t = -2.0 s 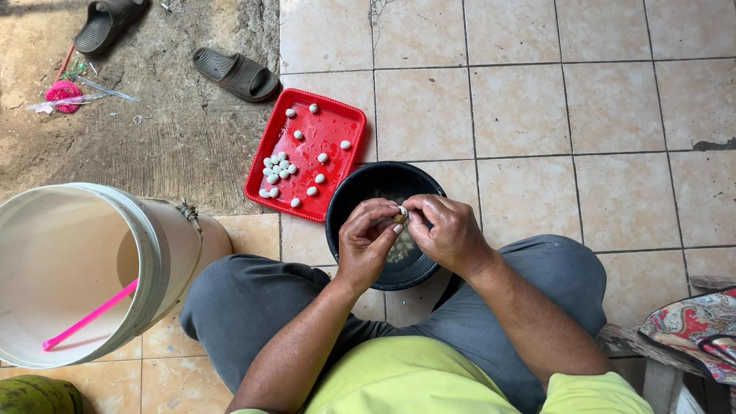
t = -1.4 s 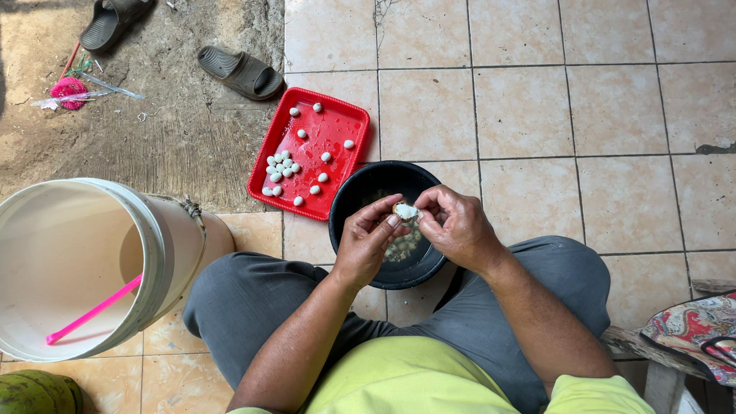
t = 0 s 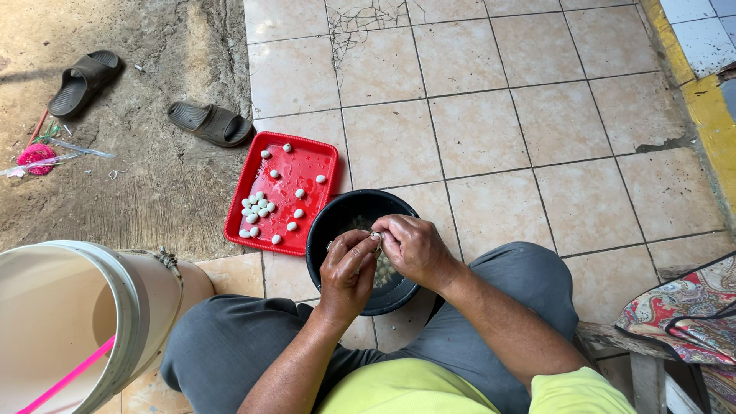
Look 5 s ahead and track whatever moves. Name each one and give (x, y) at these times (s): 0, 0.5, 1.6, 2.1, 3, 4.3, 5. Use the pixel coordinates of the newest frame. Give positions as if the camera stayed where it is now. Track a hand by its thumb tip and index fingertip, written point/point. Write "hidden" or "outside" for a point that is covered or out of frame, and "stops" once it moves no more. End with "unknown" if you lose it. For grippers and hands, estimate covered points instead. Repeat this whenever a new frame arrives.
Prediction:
small quail egg: (376, 237) (367, 238) (363, 236) (365, 236) (363, 238) (358, 233) (365, 237)
left hand: (369, 254)/(377, 238) (366, 247)/(364, 233) (359, 246)/(356, 227) (363, 246)/(361, 229) (366, 241)/(369, 229) (352, 234)/(357, 223) (362, 240)/(364, 230)
right hand: (385, 233)/(379, 227) (380, 237)/(376, 230) (386, 235)/(376, 230) (376, 236)/(367, 228) (374, 242)/(366, 228) (389, 229)/(385, 224) (373, 242)/(367, 227)

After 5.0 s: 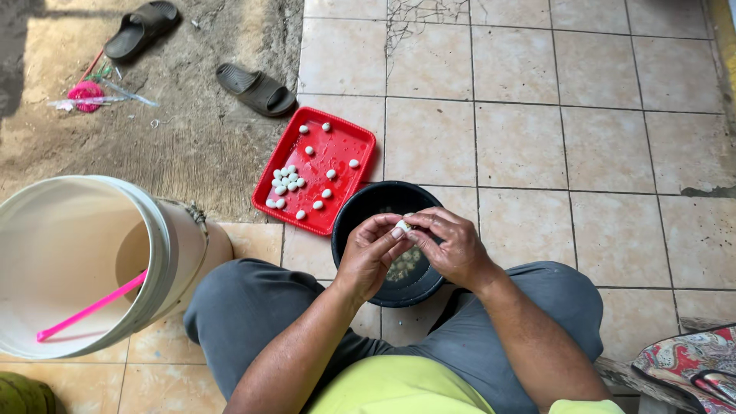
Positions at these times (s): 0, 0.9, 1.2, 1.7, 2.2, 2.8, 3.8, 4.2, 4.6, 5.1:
small quail egg: (403, 228) (406, 230) (404, 223) (400, 220) (351, 187) hidden (305, 195) stops
left hand: (397, 229)/(400, 221) (409, 239)/(408, 223) (394, 223)/(403, 210) (389, 222)/(399, 210) (344, 184)/(351, 171) (310, 194)/(305, 186) (390, 260)/(391, 255) (401, 253)/(406, 238) (402, 276)/(399, 262) (367, 219)/(369, 207)
right hand: (410, 233)/(407, 218) (415, 226)/(410, 217) (424, 212)/(420, 206) (406, 232)/(406, 212) (383, 263)/(393, 258) (403, 235)/(403, 234) (405, 264)/(401, 248) (390, 259)/(388, 250) (370, 278)/(355, 259) (368, 256)/(367, 252)

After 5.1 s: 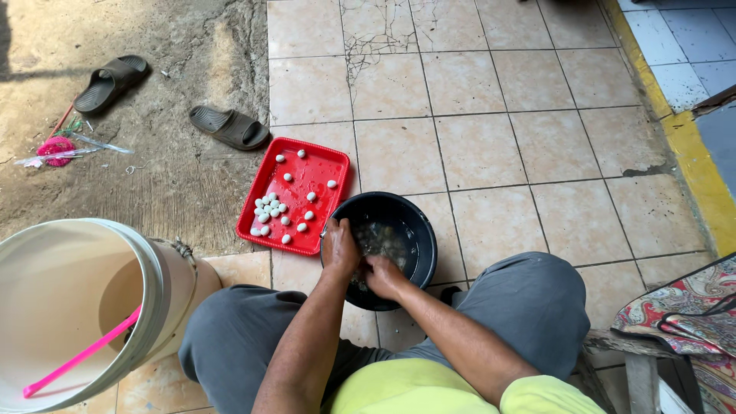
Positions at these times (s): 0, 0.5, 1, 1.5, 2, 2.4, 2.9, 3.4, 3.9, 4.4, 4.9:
left hand: (348, 235)/(348, 223) (334, 215)/(333, 215) (342, 207)/(336, 212) (366, 210)/(354, 199) (392, 249)/(394, 241) (392, 247)/(392, 238) (382, 236)/(381, 227) (376, 232)/(377, 222) (378, 233)/(380, 221) (382, 233)/(383, 218) (386, 240)/(381, 225)
right hand: (353, 270)/(352, 266) (359, 265)/(356, 257) (357, 269)/(351, 267) (350, 275)/(345, 273) (340, 279)/(335, 268) (349, 265)/(350, 250) (347, 263)/(348, 259) (384, 230)/(381, 227) (387, 231)/(385, 228) (394, 226)/(391, 225) (393, 231)/(392, 222)

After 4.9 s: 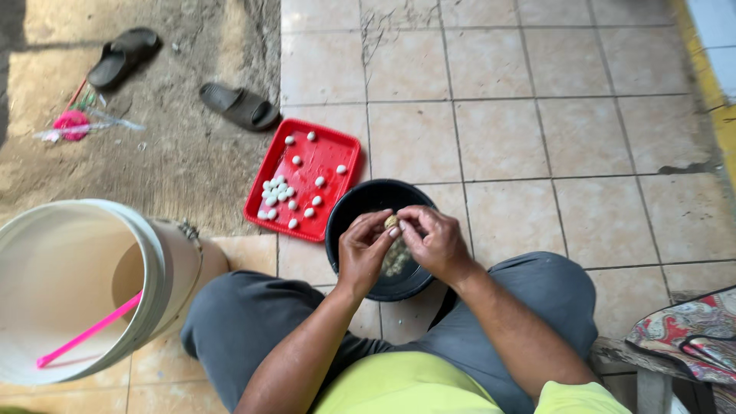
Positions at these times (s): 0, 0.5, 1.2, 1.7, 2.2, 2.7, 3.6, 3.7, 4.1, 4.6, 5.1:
small quail egg: (391, 222) (387, 218) (397, 221) (399, 223) (392, 222) (391, 227) (398, 236) stops
left hand: (396, 231)/(391, 215) (381, 223)/(389, 206) (397, 232)/(395, 217) (401, 231)/(397, 219) (390, 223)/(393, 214) (388, 225)/(394, 222) (405, 241)/(397, 232) stops
right hand: (404, 224)/(403, 214) (418, 224)/(412, 221) (409, 223)/(405, 214) (408, 222)/(406, 215) (413, 223)/(412, 217) (400, 230)/(395, 224) (407, 239)/(407, 229) stops

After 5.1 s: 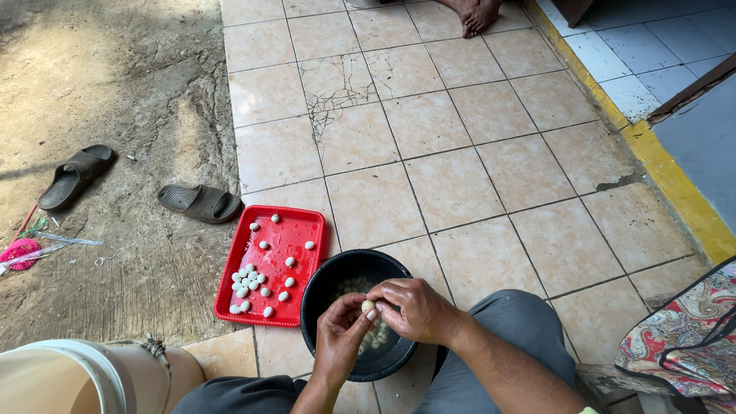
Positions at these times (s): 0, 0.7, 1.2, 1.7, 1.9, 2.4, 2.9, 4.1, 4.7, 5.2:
small quail egg: (368, 307) (369, 307) (348, 291) (363, 301) (365, 300) (367, 299) (362, 300) (369, 308) (361, 305) (361, 301)
left hand: (373, 312)/(368, 300) (374, 313)/(369, 299) (343, 298)/(346, 278) (363, 309)/(364, 292) (366, 308)/(365, 292) (362, 303)/(368, 285) (354, 302)/(359, 288) (373, 318)/(366, 305) (351, 309)/(357, 296) (359, 311)/(356, 293)
right hand: (379, 308)/(372, 296) (378, 301)/(379, 295) (383, 292)/(376, 286) (370, 301)/(368, 293) (373, 297)/(370, 290) (379, 290)/(374, 285) (391, 281)/(382, 276) (377, 304)/(371, 294) (380, 298)/(376, 292) (369, 307)/(366, 295)

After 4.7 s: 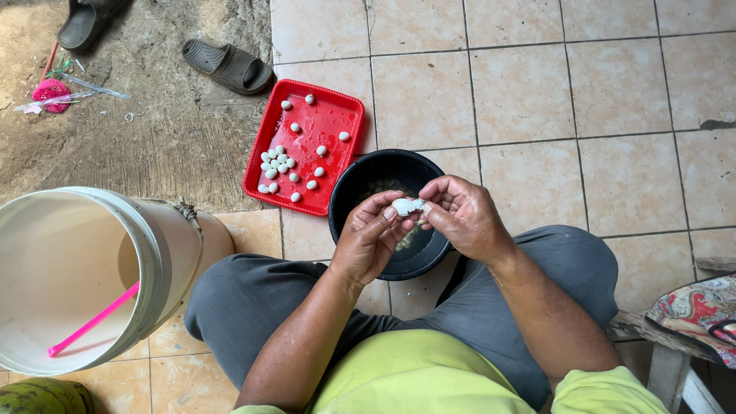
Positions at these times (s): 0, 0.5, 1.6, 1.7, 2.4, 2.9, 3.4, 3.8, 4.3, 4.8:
left hand: (391, 209)/(399, 196) (398, 212)/(399, 193) (408, 221)/(402, 204) (408, 222)/(402, 205) (412, 227)/(406, 211) (415, 228)/(406, 200) (400, 207)/(412, 200) (391, 204)/(387, 189) (401, 211)/(397, 195) (403, 215)/(397, 202)
right hand: (425, 204)/(422, 195) (412, 211)/(410, 197) (422, 206)/(418, 197) (421, 206)/(417, 195) (424, 206)/(423, 199) (427, 204)/(430, 198) (430, 195)/(428, 189) (425, 190)/(424, 183) (417, 206)/(414, 195) (420, 205)/(419, 190)

